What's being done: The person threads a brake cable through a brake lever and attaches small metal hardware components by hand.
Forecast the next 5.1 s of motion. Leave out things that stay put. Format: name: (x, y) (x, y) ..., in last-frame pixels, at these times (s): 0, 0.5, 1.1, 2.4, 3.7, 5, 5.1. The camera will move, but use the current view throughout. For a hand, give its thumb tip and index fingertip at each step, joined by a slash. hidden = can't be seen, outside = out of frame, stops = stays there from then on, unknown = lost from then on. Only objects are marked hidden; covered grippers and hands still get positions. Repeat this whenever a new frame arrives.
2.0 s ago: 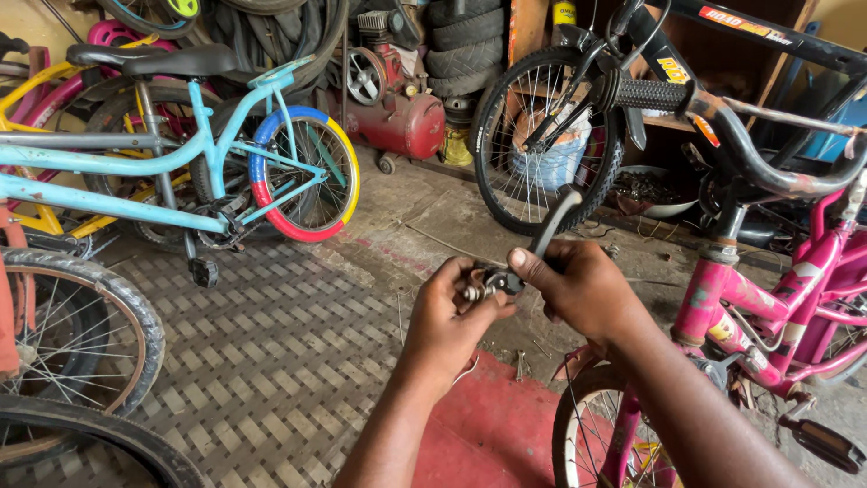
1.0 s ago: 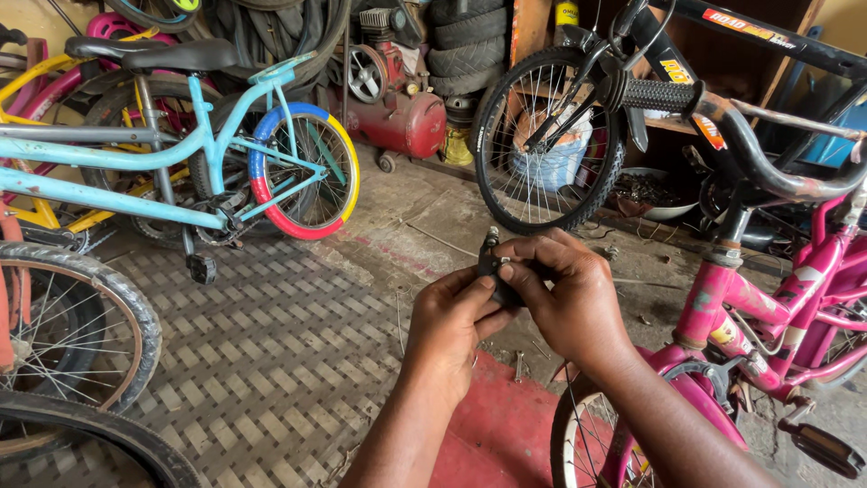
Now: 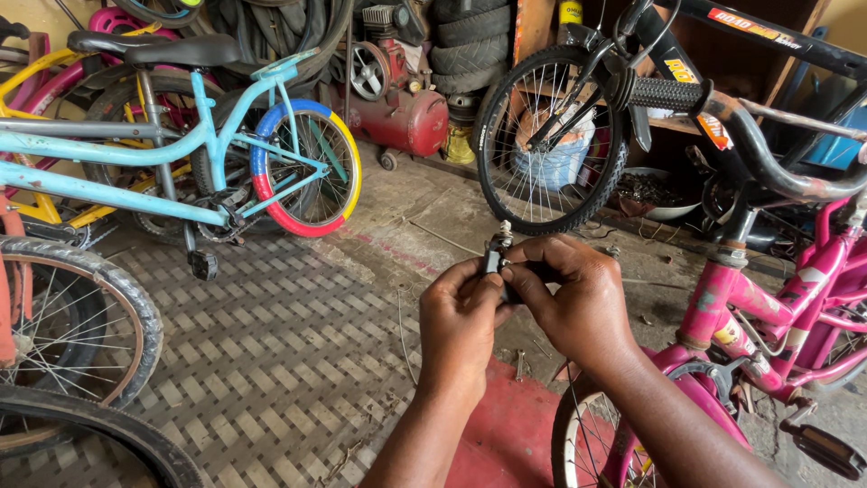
black and grey brake lever: (497, 266) (491, 267) (492, 266) (494, 268) (501, 335) (482, 327) (475, 303)
small silver wrench: hidden hidden hidden hidden hidden (512, 326) (520, 280)
left hand: (497, 277)/(504, 267) (493, 282)/(493, 269) (494, 279)/(493, 269) (496, 283)/(491, 261) (504, 316)/(503, 322) (460, 316)/(480, 315) (452, 293)/(473, 288)
right hand: (511, 271)/(513, 258) (511, 272)/(513, 258) (506, 268)/(518, 270) (517, 274)/(522, 237) (537, 312)/(533, 319) (508, 334)/(506, 340) (521, 286)/(515, 296)

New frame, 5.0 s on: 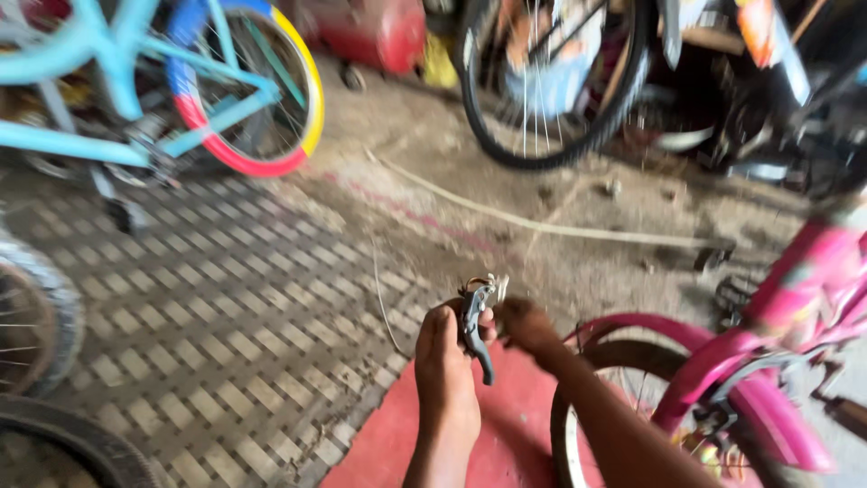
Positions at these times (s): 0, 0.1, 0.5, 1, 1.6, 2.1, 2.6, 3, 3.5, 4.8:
black and grey brake lever: (473, 320) (465, 297) (452, 259) (465, 280) (462, 283) (466, 279) (461, 277) (468, 282) (472, 282) (461, 270)
small silver wrench: (503, 298) (514, 251) (561, 217) (551, 287) (506, 327) (518, 300) (498, 328) (528, 297) (489, 318) (483, 336)
left hand: (446, 308)/(470, 304) (436, 287)/(462, 277) (426, 237)/(455, 238) (437, 264)/(459, 271) (434, 271)/(456, 281) (434, 267)/(456, 278) (426, 267)/(452, 277) (437, 270)/(465, 281) (432, 274)/(461, 282) (420, 269)/(451, 267)
right hand: (498, 307)/(496, 313) (514, 259)/(507, 270) (575, 227)/(574, 217) (573, 290)/(570, 277) (501, 323)/(491, 312) (528, 300)/(528, 283) (494, 327)/(481, 316) (551, 301)/(536, 281) (489, 329)/(483, 320) (482, 325)/(476, 327)

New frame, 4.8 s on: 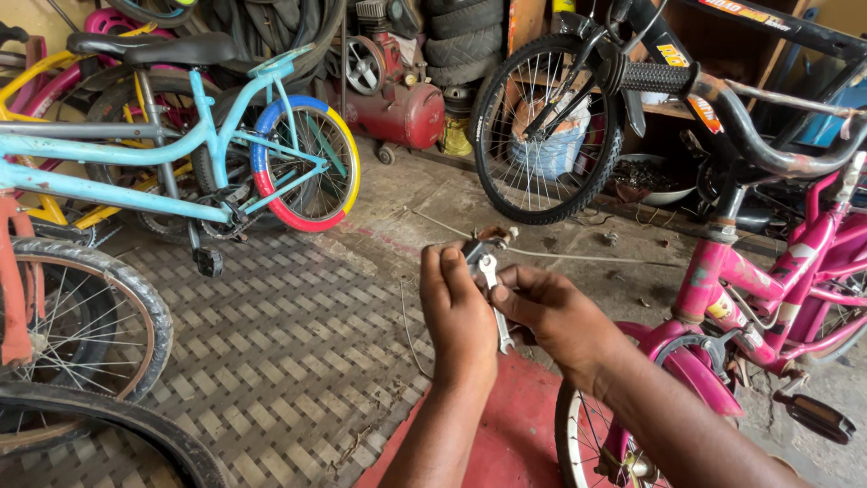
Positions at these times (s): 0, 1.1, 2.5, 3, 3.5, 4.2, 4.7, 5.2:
black and grey brake lever: (480, 252) (430, 293) (476, 262) (466, 258) (474, 262) (474, 262) (477, 262) (468, 260)
small silver wrench: (496, 304) hidden (523, 261) (543, 230) (510, 260) (506, 262) stops
left hand: (452, 250)/(472, 252) (408, 272)/(420, 272) (463, 253)/(478, 262) (449, 249)/(466, 258) (460, 255)/(463, 263) (460, 255)/(465, 264) (463, 255)/(468, 262) (449, 255)/(457, 259)
right hand: (495, 295)/(491, 297) (495, 407)/(495, 397) (528, 265)/(523, 255) (547, 243)/(547, 239) (520, 259)/(520, 253) (517, 261)/(518, 256) (524, 263)/(527, 255) (517, 268)/(515, 258)

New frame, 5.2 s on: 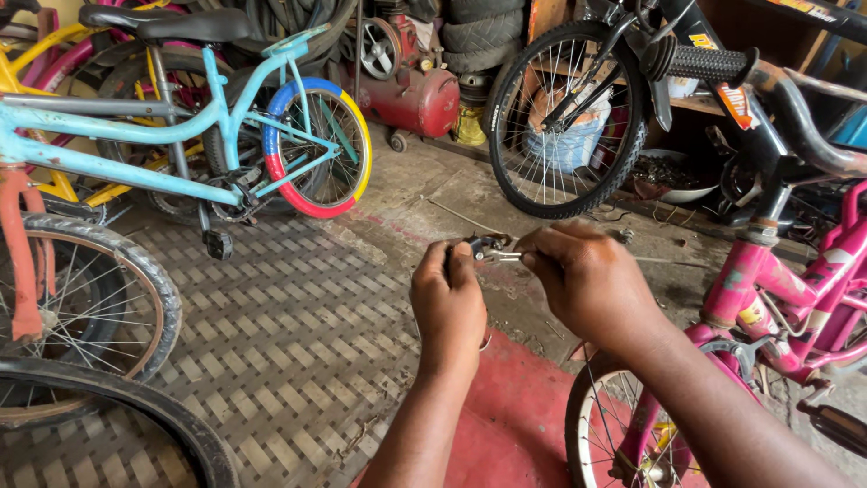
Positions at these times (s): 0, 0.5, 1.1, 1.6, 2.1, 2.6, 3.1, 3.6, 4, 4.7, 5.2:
black and grey brake lever: (481, 249) (484, 247) (474, 243) (461, 247) (448, 246) (511, 269) (469, 268) (481, 267) (484, 265) (481, 252) (491, 256)
small silver wrench: (519, 256) (517, 247) (492, 293) (494, 341) (500, 288) (517, 237) (527, 233) (523, 252) (521, 253) (514, 262) (511, 258)
left hand: (462, 244)/(470, 248) (466, 242)/(473, 246) (459, 235)/(469, 241) (440, 243)/(459, 241) (431, 239)/(446, 241) (503, 246)/(501, 264) (454, 249)/(470, 236) (466, 248)/(475, 256) (468, 249)/(477, 258) (461, 240)/(470, 251) (468, 247)/(482, 255)
right hand: (532, 260)/(530, 249) (525, 250)/(525, 239) (491, 288)/(481, 286) (473, 311)/(468, 299) (509, 248)/(508, 235) (523, 233)/(518, 216) (533, 242)/(516, 220) (517, 257)/(521, 242) (518, 261)/(528, 247) (520, 268)/(522, 257) (507, 258)/(520, 261)

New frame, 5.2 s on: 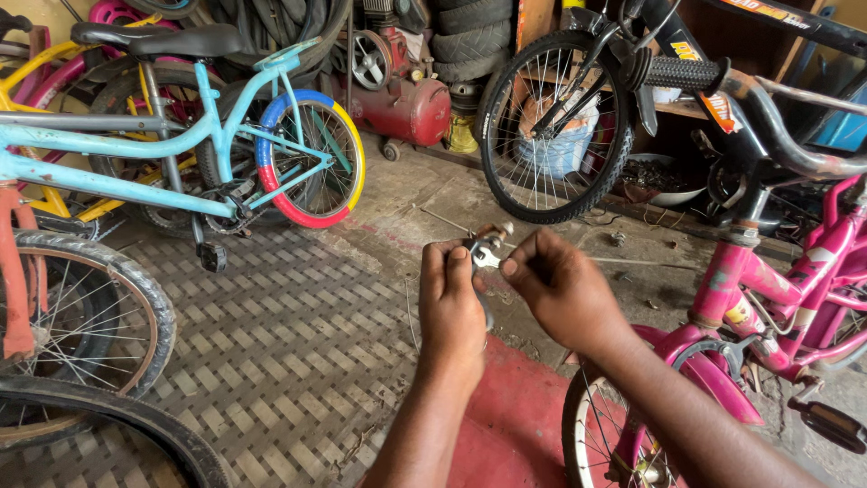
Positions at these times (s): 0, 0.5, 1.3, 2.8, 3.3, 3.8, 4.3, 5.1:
black and grey brake lever: (482, 262) (489, 259) (488, 239) (482, 239) (464, 261) (478, 267) (469, 252) (475, 252)
small silver wrench: (501, 264) (562, 236) (544, 262) (554, 271) (516, 242) (512, 259) (483, 306) (493, 274)
left hand: (459, 254)/(473, 261) (485, 263)/(481, 241) (472, 256)/(489, 244) (460, 248)/(473, 222) (448, 246)/(466, 231) (460, 246)/(476, 257) (447, 247)/(459, 260) (450, 247)/(464, 259)
right hand: (498, 264)/(511, 267) (528, 233)/(510, 248) (532, 266)/(528, 221) (518, 250)/(525, 225) (527, 251)/(513, 243) (525, 255)/(525, 248) (486, 297)/(478, 309) (496, 271)/(491, 284)

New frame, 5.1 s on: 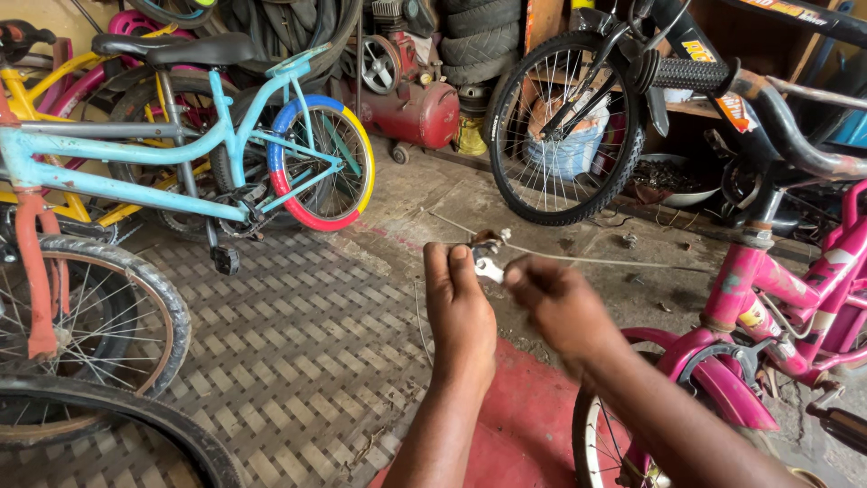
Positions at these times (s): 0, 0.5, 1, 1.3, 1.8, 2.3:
small silver wrench: (501, 275) (508, 260) (510, 264) (480, 282) (498, 267) (504, 269)
right hand: (504, 272)/(499, 285) (523, 263)/(528, 253) (516, 267)/(529, 261) (488, 282)/(483, 295) (505, 269)/(518, 261) (515, 267)/(530, 268)

